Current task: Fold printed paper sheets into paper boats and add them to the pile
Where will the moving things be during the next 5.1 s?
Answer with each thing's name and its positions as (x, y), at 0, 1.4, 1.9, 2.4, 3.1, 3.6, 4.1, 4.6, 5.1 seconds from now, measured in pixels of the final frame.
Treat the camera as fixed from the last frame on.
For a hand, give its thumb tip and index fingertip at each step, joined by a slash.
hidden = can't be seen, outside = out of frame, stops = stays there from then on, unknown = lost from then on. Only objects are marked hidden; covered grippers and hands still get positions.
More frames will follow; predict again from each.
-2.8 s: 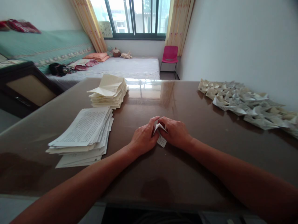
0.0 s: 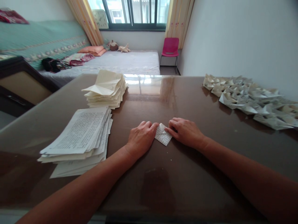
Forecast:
folded printed paper boat: (163, 134) (164, 136) (162, 135) (162, 135) (163, 118) (165, 125) (164, 122) stops
left hand: (156, 130)/(158, 126) (155, 140)/(161, 135) (157, 130)/(160, 126) (158, 128)/(159, 126) (157, 121)/(157, 120) (159, 127)/(160, 128) (159, 121)/(158, 123) (159, 119)/(157, 121) (159, 121)/(161, 119)
right hand: (166, 129)/(172, 131) (177, 137)/(171, 135) (167, 133)/(169, 131) (166, 130)/(165, 130) (166, 121)/(166, 119) (170, 129)/(168, 125) (170, 122)/(171, 124) (167, 117)/(172, 121) (167, 119)/(172, 121)

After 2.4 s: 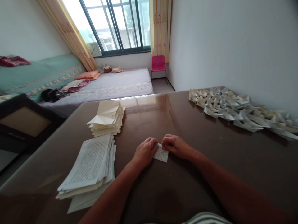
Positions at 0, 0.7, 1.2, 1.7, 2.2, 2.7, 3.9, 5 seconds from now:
folded printed paper boat: (161, 154) (160, 138) (162, 143) (161, 140) stops
left hand: (157, 147)/(158, 145) (155, 141)/(155, 140) (158, 146)/(159, 147) (157, 140)/(157, 142) (157, 139)/(156, 140) (157, 141)/(159, 138) (157, 148)/(161, 142) (158, 143)/(160, 133)
right hand: (164, 148)/(163, 148) (162, 141)/(162, 139) (167, 146)/(165, 143) (166, 140)/(168, 141) (163, 136)/(168, 138) (164, 137)/(168, 138) (168, 138)/(164, 137) (161, 144)/(159, 137)

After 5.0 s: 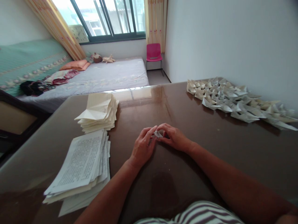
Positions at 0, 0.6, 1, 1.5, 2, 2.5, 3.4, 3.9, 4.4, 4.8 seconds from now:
left hand: (155, 138)/(157, 127) (157, 139)/(159, 127) (158, 139)/(158, 126) (155, 140)/(159, 128) (153, 139)/(156, 132) (154, 141)/(156, 141) (155, 146)/(160, 146) (154, 149)/(162, 147) (154, 151)/(162, 149) (156, 147)/(160, 146)
right hand: (159, 139)/(157, 132) (161, 138)/(159, 133) (161, 136)/(160, 135) (160, 137)/(161, 133) (162, 137)/(160, 134) (163, 139)/(158, 139) (161, 142)/(159, 143) (166, 143)/(160, 144) (165, 140)/(155, 138) (159, 139)/(157, 133)

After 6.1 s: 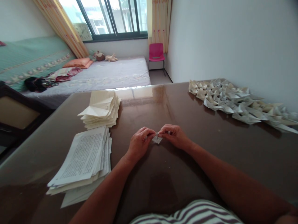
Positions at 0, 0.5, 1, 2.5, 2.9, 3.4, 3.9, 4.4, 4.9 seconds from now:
folded printed paper boat: (157, 138) (157, 139) (156, 134) (154, 130) (155, 127) (159, 131) (158, 133) stops
left hand: (155, 134)/(155, 136) (153, 137)/(154, 138) (147, 132)/(148, 133) (151, 136)/(152, 130) (150, 133)/(152, 131) (152, 135)/(156, 134) (154, 136)/(153, 138) (156, 136)/(155, 134) (157, 136)/(155, 135)
right hand: (159, 136)/(161, 137) (160, 136)/(159, 138) (162, 131)/(160, 133) (163, 130)/(160, 128) (163, 129)/(162, 128) (162, 138)/(161, 126) (161, 135)/(160, 131) (161, 137)/(160, 130) (162, 134)/(164, 134)

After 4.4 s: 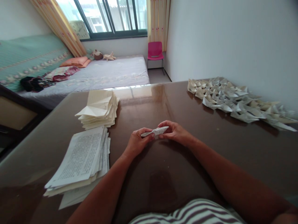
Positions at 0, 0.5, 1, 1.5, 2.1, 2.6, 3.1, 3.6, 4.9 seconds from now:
folded printed paper boat: (156, 132) (156, 133) (156, 135) (156, 134) (158, 136) (158, 141) (158, 138) (159, 132) (264, 122)
left hand: (155, 135)/(154, 133) (156, 136)/(154, 134) (157, 138)/(155, 138) (152, 139)/(152, 133) (152, 138)/(155, 140) (152, 142)/(155, 142) (154, 140)/(155, 141) (152, 137)/(155, 127) (152, 135)/(153, 132)
right hand: (160, 137)/(159, 129) (161, 133)/(163, 133) (159, 138)/(159, 135) (161, 135)/(161, 135) (160, 137)/(160, 138) (162, 141)/(160, 140) (160, 137)/(158, 137) (166, 132)/(164, 130) (261, 121)/(261, 119)

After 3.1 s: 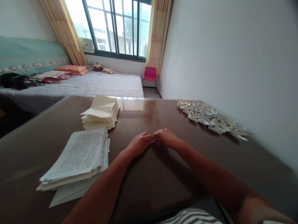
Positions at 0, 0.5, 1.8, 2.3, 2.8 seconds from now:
folded printed paper boat: (155, 140) (155, 135) (230, 134) (215, 129) hidden
left hand: (151, 141)/(152, 143) (150, 139)/(153, 131) (149, 138)/(149, 137) (150, 138)/(151, 139) (121, 133)/(123, 130)
right hand: (156, 140)/(154, 140) (161, 136)/(159, 135) (228, 133)/(228, 132) (214, 131)/(213, 131) (173, 142)/(172, 143)

